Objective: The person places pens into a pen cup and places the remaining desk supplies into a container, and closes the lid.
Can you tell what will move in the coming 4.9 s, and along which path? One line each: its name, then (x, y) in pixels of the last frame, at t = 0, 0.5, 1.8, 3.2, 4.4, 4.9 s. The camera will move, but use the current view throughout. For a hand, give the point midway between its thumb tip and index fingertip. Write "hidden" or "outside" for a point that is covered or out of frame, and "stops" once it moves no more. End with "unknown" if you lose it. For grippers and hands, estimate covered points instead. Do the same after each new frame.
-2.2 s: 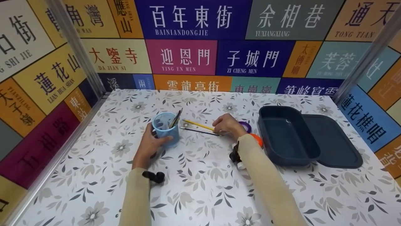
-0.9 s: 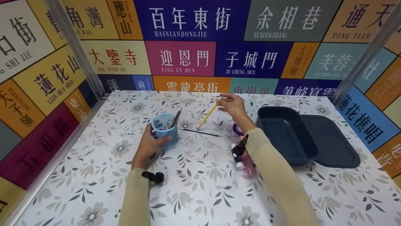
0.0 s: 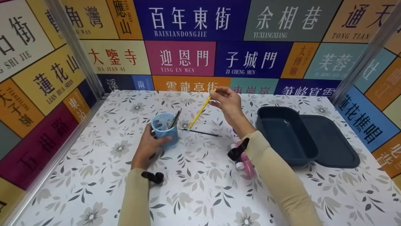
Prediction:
yellow pencil: (202, 109) (193, 109) (179, 118) (173, 120) stops
right hand: (217, 88) (210, 87) (196, 101) (209, 112) (213, 128) (215, 132)

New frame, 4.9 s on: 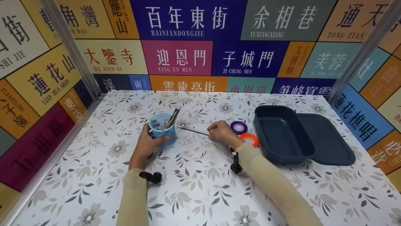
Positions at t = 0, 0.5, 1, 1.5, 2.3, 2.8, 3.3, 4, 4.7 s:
thin black pen: (197, 132) (198, 129) (201, 118) (202, 111) (200, 102) (192, 93) (183, 88) (173, 106) (171, 117)
right hand: (212, 131) (213, 126) (217, 109) (218, 97) (212, 85) (204, 73) (195, 68) (183, 84) (190, 87)

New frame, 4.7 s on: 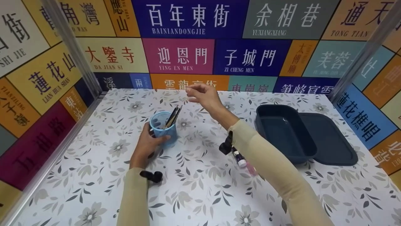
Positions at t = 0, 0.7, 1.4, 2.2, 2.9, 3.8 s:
right hand: (191, 86) (218, 84) (258, 91) (300, 95) (313, 109) (310, 120)

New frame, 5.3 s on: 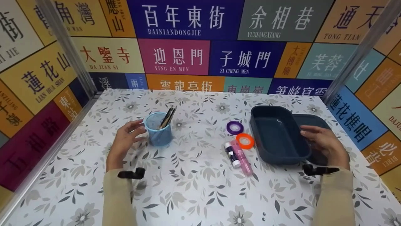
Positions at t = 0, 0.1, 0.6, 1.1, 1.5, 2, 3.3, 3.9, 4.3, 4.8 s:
left hand: (147, 120) (146, 118) (143, 107) (153, 98) (170, 100) (194, 107) (226, 139) (231, 144) (233, 142) (236, 147)

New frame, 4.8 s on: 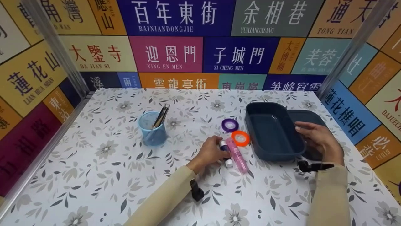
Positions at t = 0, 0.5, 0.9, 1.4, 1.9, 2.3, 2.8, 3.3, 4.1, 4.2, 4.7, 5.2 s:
navy and white glue stick: (226, 154) (225, 157) (223, 158) (222, 153) (242, 148) (260, 142) (272, 135) (280, 138) (282, 142) (287, 144) stops
left hand: (231, 145) (232, 149) (232, 150) (231, 145) (249, 140) (267, 134) (279, 127) (286, 130) (283, 132) (284, 130) (273, 124) (254, 121)

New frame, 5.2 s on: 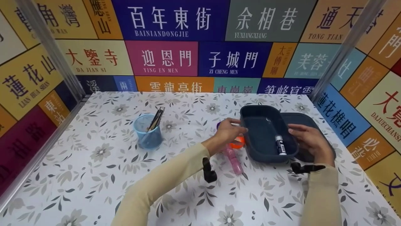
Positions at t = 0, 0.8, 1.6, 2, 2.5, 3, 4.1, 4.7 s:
pink glue tube: (233, 159) (233, 159) (233, 159) (231, 159) (228, 161) (227, 162) (231, 152) (248, 138)
left hand: (248, 124) (230, 136) (230, 140) (235, 142) (234, 146) (235, 147) (236, 135) (248, 123)

